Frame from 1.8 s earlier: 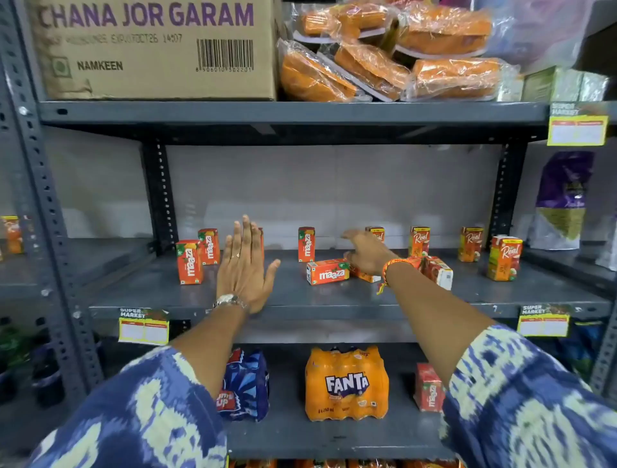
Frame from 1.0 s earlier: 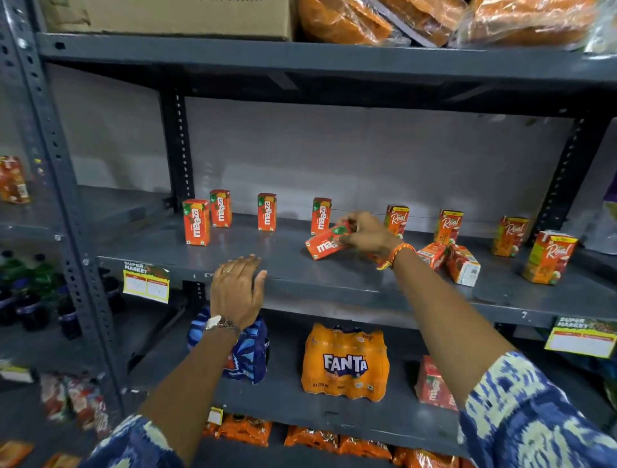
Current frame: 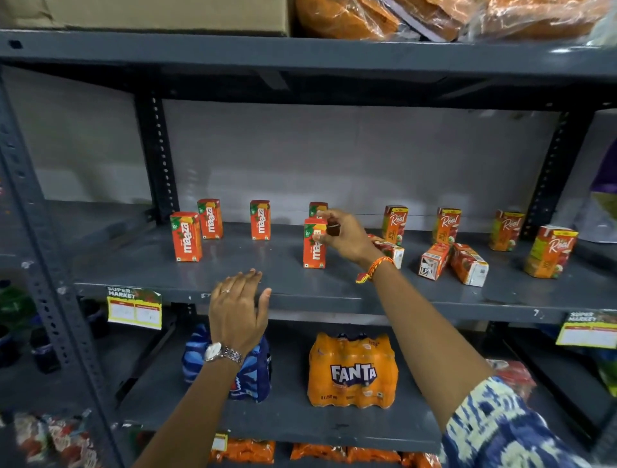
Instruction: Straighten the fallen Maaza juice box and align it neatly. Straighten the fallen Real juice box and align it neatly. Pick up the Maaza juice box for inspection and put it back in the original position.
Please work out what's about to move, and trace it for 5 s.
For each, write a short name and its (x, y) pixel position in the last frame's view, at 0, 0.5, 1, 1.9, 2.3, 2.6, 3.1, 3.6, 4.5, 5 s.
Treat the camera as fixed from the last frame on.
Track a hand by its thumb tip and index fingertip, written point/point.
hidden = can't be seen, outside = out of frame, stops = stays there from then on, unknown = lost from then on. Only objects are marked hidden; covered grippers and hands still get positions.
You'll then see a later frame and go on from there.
orange Real juice box: (388, 251) (377, 252) (397, 232) (497, 248) stops
red Maaza juice box: (434, 261) (434, 261) (434, 261) (434, 261) (434, 261) (434, 261) (418, 250) (440, 236) (404, 225) (255, 223)
left hand: (263, 289)/(255, 278) (298, 292)/(293, 274) (309, 295)/(307, 282) (338, 301)/(335, 286) (338, 301)/(336, 285) (338, 301)/(335, 286) (339, 302)/(337, 286) (340, 303)/(337, 287) (310, 299)/(304, 279) (246, 304)/(240, 283)
right hand: (315, 237)/(319, 216) (382, 253)/(388, 256) (393, 243)/(390, 236) (498, 257)/(499, 248) (505, 248)/(526, 234) unknown

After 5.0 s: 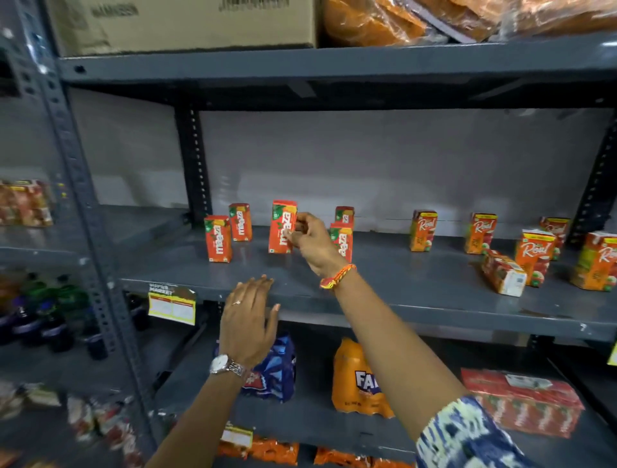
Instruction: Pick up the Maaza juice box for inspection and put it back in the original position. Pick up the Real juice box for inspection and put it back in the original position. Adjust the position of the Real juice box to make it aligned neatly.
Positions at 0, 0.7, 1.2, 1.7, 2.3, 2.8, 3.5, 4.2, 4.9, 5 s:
orange Real juice box: (534, 257) (534, 257) (534, 257) (534, 257) (534, 257) (534, 257) (534, 257) (521, 254) (513, 254) (513, 254)
red Maaza juice box: (282, 227) (276, 244) stops
orange Real juice box: (503, 272) (503, 272) (503, 272) (501, 264) (482, 246) (458, 235) (438, 252) stops
left hand: (273, 305)/(268, 284) (276, 305)/(270, 283) (326, 309)/(320, 284) (357, 307)/(351, 288) (357, 308)/(351, 289) (357, 307)/(351, 290) (357, 308)/(351, 290) (378, 317)/(373, 293) stops
right hand: (287, 235)/(289, 222) (285, 245)/(290, 230) (463, 237)/(473, 231) (495, 267)/(526, 270) (478, 262)/(473, 257) (455, 251)/(458, 241) (440, 267)/(443, 249) (501, 270)/(518, 266) (495, 269)/(517, 265) (496, 269)/(518, 263)

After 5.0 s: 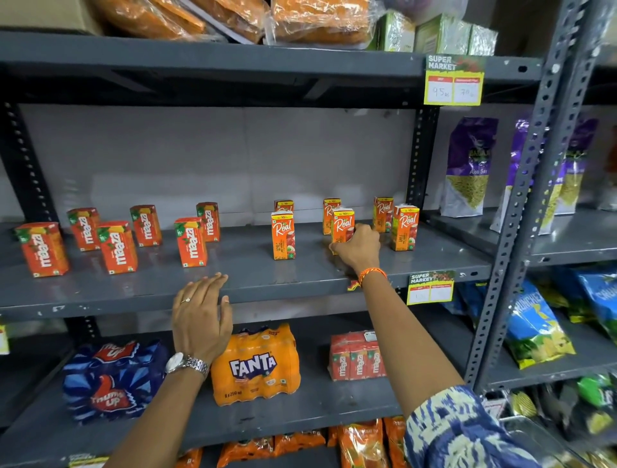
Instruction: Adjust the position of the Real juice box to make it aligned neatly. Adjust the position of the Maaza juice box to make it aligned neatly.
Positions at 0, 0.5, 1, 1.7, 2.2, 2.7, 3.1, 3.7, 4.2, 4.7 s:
left hand: (223, 299)/(221, 282) (223, 298)/(221, 281) (222, 298)/(221, 281) (222, 301)/(223, 283) (222, 301)/(223, 282) (221, 293)/(223, 279) (195, 257)/(179, 241) (199, 258)/(191, 243) (142, 258)/(120, 257) (145, 257)/(120, 255)
right hand: (329, 243)/(348, 237) (385, 239)/(418, 227) (385, 238)/(410, 228) (280, 248)/(298, 223) (284, 248)/(290, 228) (281, 263)/(298, 246) (281, 281)/(287, 272) stops

